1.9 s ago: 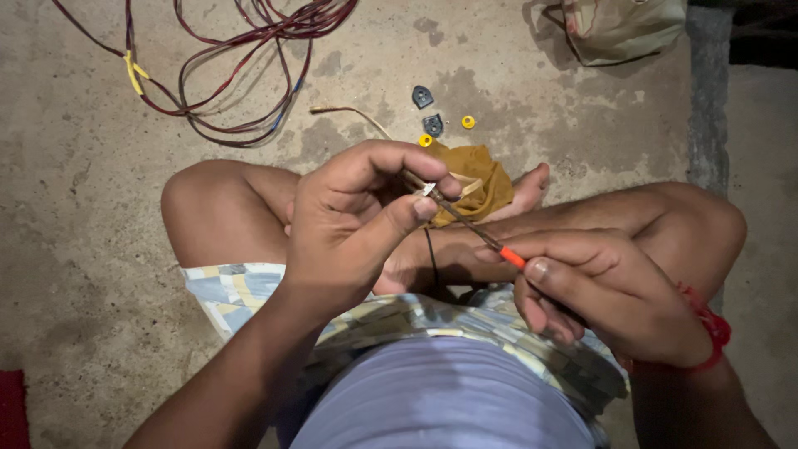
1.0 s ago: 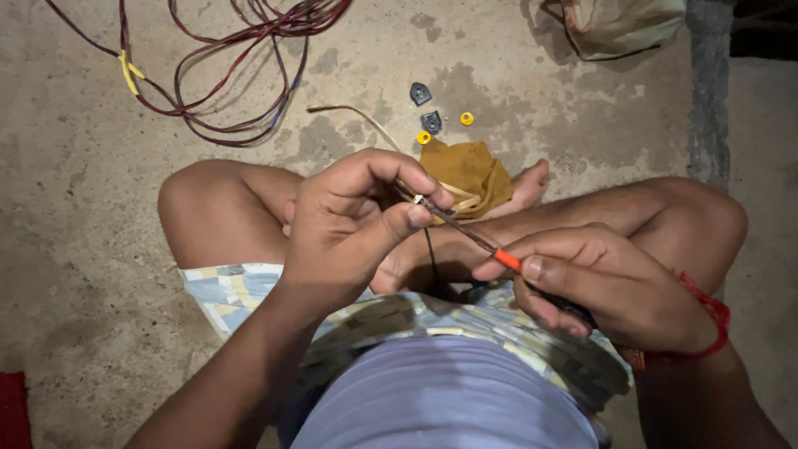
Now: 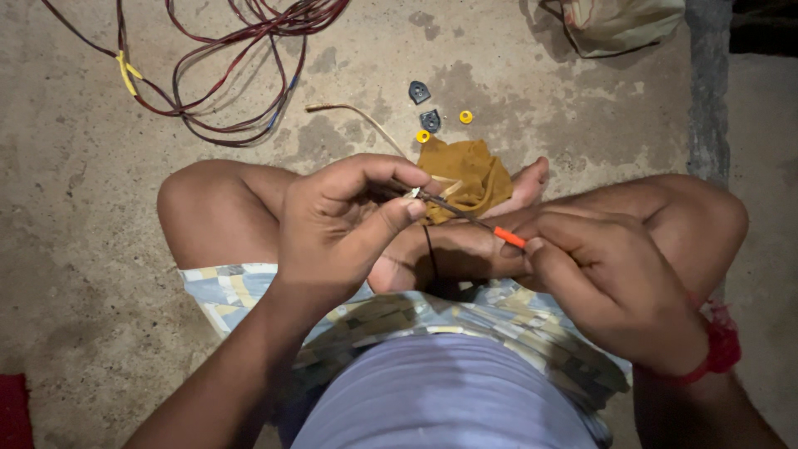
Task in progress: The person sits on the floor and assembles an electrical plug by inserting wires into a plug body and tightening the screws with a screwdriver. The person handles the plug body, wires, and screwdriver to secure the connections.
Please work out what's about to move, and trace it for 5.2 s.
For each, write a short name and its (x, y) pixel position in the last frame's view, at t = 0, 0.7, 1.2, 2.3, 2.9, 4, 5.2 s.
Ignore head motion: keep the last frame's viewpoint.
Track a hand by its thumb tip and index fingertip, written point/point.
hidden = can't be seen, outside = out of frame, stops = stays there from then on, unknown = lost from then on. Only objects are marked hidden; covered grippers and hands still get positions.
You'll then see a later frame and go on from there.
screwdriver with orange sleeve and dark handle: (510, 238) (510, 236) (525, 232) (552, 226) (527, 233) (547, 246) (541, 237)
white plug insert with two brass pins: (414, 193) (418, 195) (424, 197) (429, 202) (446, 217) (442, 222) (440, 227)
thin cream electrical cord: (390, 140) (392, 139) (393, 140) (401, 148) (409, 157) stops
left hand: (413, 205)/(419, 177) (421, 209)/(426, 178) (427, 213)/(432, 182) (429, 218)/(432, 184) (448, 238)/(452, 198) (440, 236)/(434, 215) (450, 235)/(457, 223)
right hand: (533, 250)/(497, 239) (505, 253)/(481, 219) (515, 243)/(517, 220) (506, 217)/(496, 198) (466, 228)/(469, 214) (489, 233)/(488, 221) (483, 237)/(473, 249)

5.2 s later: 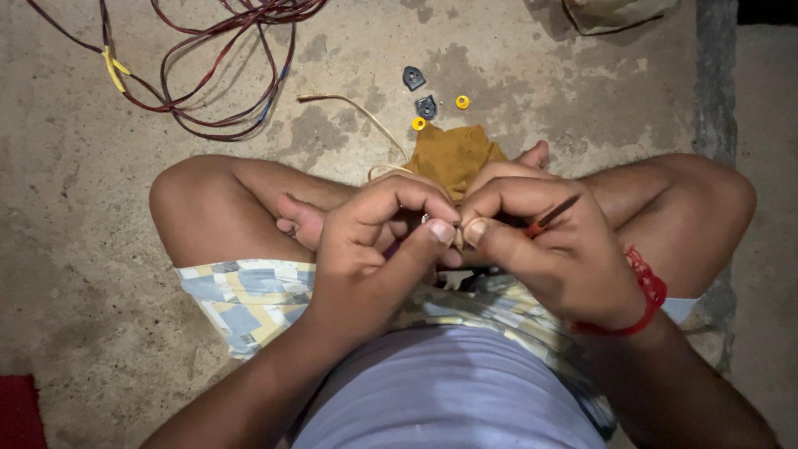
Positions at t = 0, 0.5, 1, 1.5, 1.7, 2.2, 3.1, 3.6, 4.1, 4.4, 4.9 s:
screwdriver with orange sleeve and dark handle: (535, 228) (532, 223) (530, 223) (531, 210) (532, 206) (535, 203) (547, 215) (546, 209) (528, 220) stops
white plug insert with two brass pins: (430, 221) (437, 229) (443, 236) (433, 226) (436, 216) (444, 218) (449, 222) (453, 226) (453, 228) (447, 220) (439, 197)
left hand: (441, 228)/(448, 216) (434, 218)/(445, 217) (433, 217)/(446, 221) (426, 230)/(449, 207) (434, 224)/(443, 198) (436, 232)/(435, 204) (444, 232)/(459, 212) (448, 233)/(463, 216) (448, 236)/(460, 212) (435, 228)/(432, 199) (430, 207)/(437, 182)
right hand: (475, 230)/(465, 242) (468, 232)/(466, 239) (472, 234)/(460, 237) (475, 220)/(474, 229) (479, 211)/(469, 219) (481, 218)/(488, 221) (482, 231)/(479, 236) (476, 235)/(485, 244) (477, 238)/(474, 228) (467, 231)/(467, 219) (470, 206)/(452, 190)

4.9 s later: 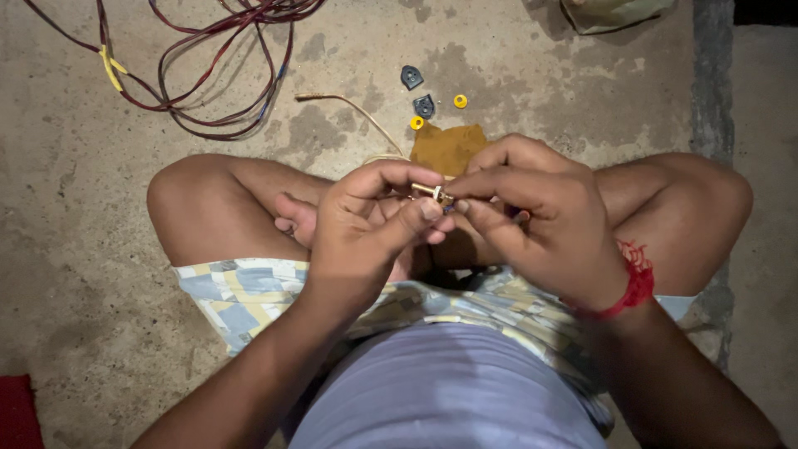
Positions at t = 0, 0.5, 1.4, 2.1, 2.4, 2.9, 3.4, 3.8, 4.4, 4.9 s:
screwdriver with orange sleeve and dark handle: (521, 217) (518, 214) (515, 197) (515, 181) (534, 215) stops
white plug insert with two brass pins: (438, 193) (437, 196) (437, 199) (430, 188) (423, 185) (425, 189) (428, 190) stops
right hand: (468, 203)/(450, 186) (459, 200)/(470, 187) (466, 208)/(457, 200) (519, 189)/(493, 171) (520, 222)/(485, 204) (511, 226)/(473, 205) (521, 228)/(476, 205) (516, 233)/(487, 210) (503, 235)/(475, 210) (500, 234)/(465, 207)

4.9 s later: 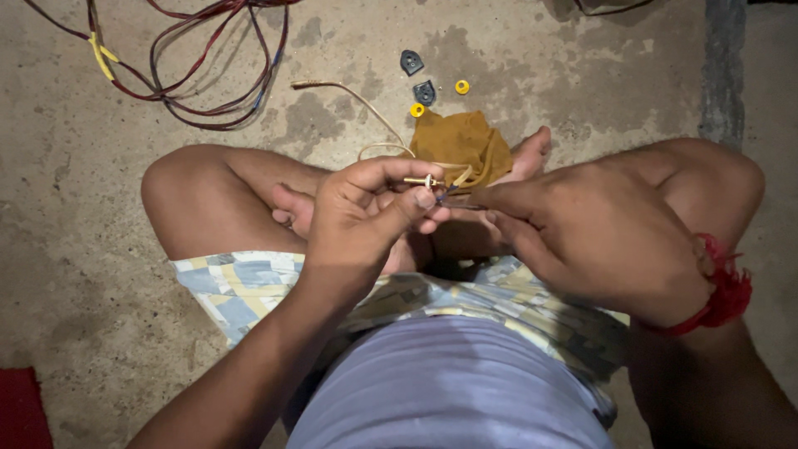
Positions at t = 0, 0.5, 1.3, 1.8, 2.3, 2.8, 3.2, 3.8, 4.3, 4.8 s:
screwdriver with orange sleeve and dark handle: (536, 212) (538, 199) (538, 191) (542, 207) (541, 187) (513, 197) (512, 196) (535, 184) (533, 143) (516, 141)
white plug insert with two brass pins: (429, 185) (429, 183) (427, 181) (431, 183) (434, 187) (439, 195) (445, 208) (398, 173) (400, 105) (399, 107)
left hand: (426, 195)/(438, 170) (427, 193)/(436, 170) (425, 189)/(435, 168) (426, 191)/(436, 173) (430, 196)/(440, 177) (434, 204)/(449, 181) (437, 209)/(453, 190) (386, 169)/(395, 155) (407, 114)/(403, 104) (384, 119)/(384, 109)
right hand: (498, 226)/(463, 198) (509, 212)/(480, 189) (485, 205)/(494, 183) (479, 215)/(491, 199) (474, 211)/(482, 197) (464, 212)/(462, 199) (473, 215)/(471, 207) (492, 204)/(484, 200) (494, 113)/(493, 115) (477, 119)/(477, 118)

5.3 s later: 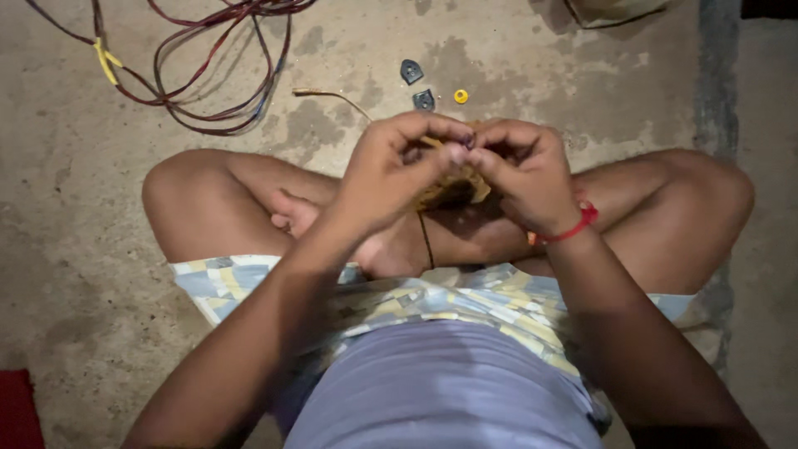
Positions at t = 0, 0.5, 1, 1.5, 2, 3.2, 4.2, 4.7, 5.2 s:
screwdriver with orange sleeve and dark handle: (514, 157) (510, 191) (510, 196) (509, 204) (511, 227) (539, 184) (480, 167) (476, 165) (528, 141)
white plug insert with two brass pins: (395, 125) (392, 132) (392, 132) (392, 132) (392, 132) hidden (397, 126) (451, 191) (433, 212)
thin cream electrical cord: (426, 141) (401, 184) (375, 137) (380, 141) (391, 152) (413, 175) (416, 152) (374, 128) (399, 165)
left hand: (451, 150)/(461, 136) (443, 193)/(452, 176) (433, 191)/(438, 183) (435, 212)/(445, 179) (428, 212)/(436, 214) (390, 154)/(398, 137) (392, 132)/(387, 122) (441, 206)/(451, 179) (442, 226)/(450, 181)
right hand: (474, 154)/(474, 151) (464, 199)/(461, 194) (463, 204)/(458, 200) (464, 208)/(461, 203) (459, 237)/(457, 228) (495, 176)/(492, 170) (457, 174)/(456, 166) (459, 165)/(454, 150) (534, 134)/(544, 97)

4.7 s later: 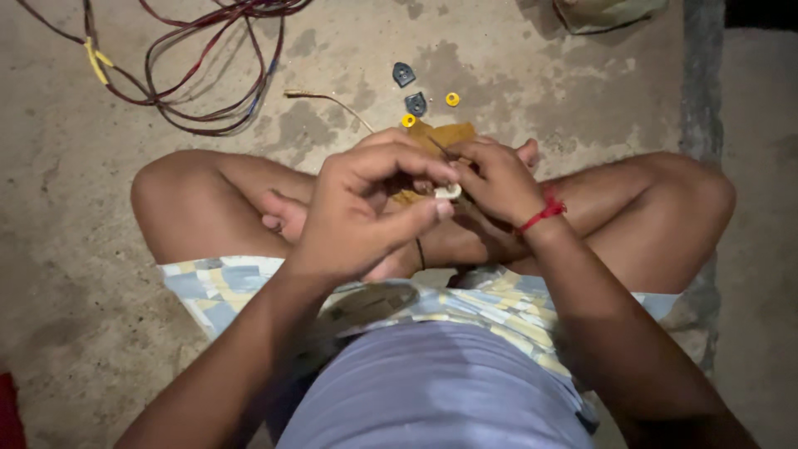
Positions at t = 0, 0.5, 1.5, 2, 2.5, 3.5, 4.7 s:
screwdriver with orange sleeve and dark handle: (470, 167) (522, 144) (604, 297) (592, 300) (597, 300) (581, 328) (603, 299)
white plug insert with two brass pins: (448, 191) (430, 211) (434, 234) (424, 228) (425, 231) stops
thin cream electrical cord: (370, 128) (397, 164) stops
left hand: (437, 206)/(448, 179) (438, 225)/(446, 181) (443, 246)/(445, 222) (452, 244)/(446, 228) (455, 244)/(450, 218) (453, 249)/(448, 226) (454, 253)/(449, 237)
right hand: (454, 167)/(449, 152) (528, 137)/(538, 100) (544, 276)/(544, 249) (521, 275)/(525, 266) (524, 271)/(528, 267) (530, 328)/(509, 280) (526, 262)/(534, 260)

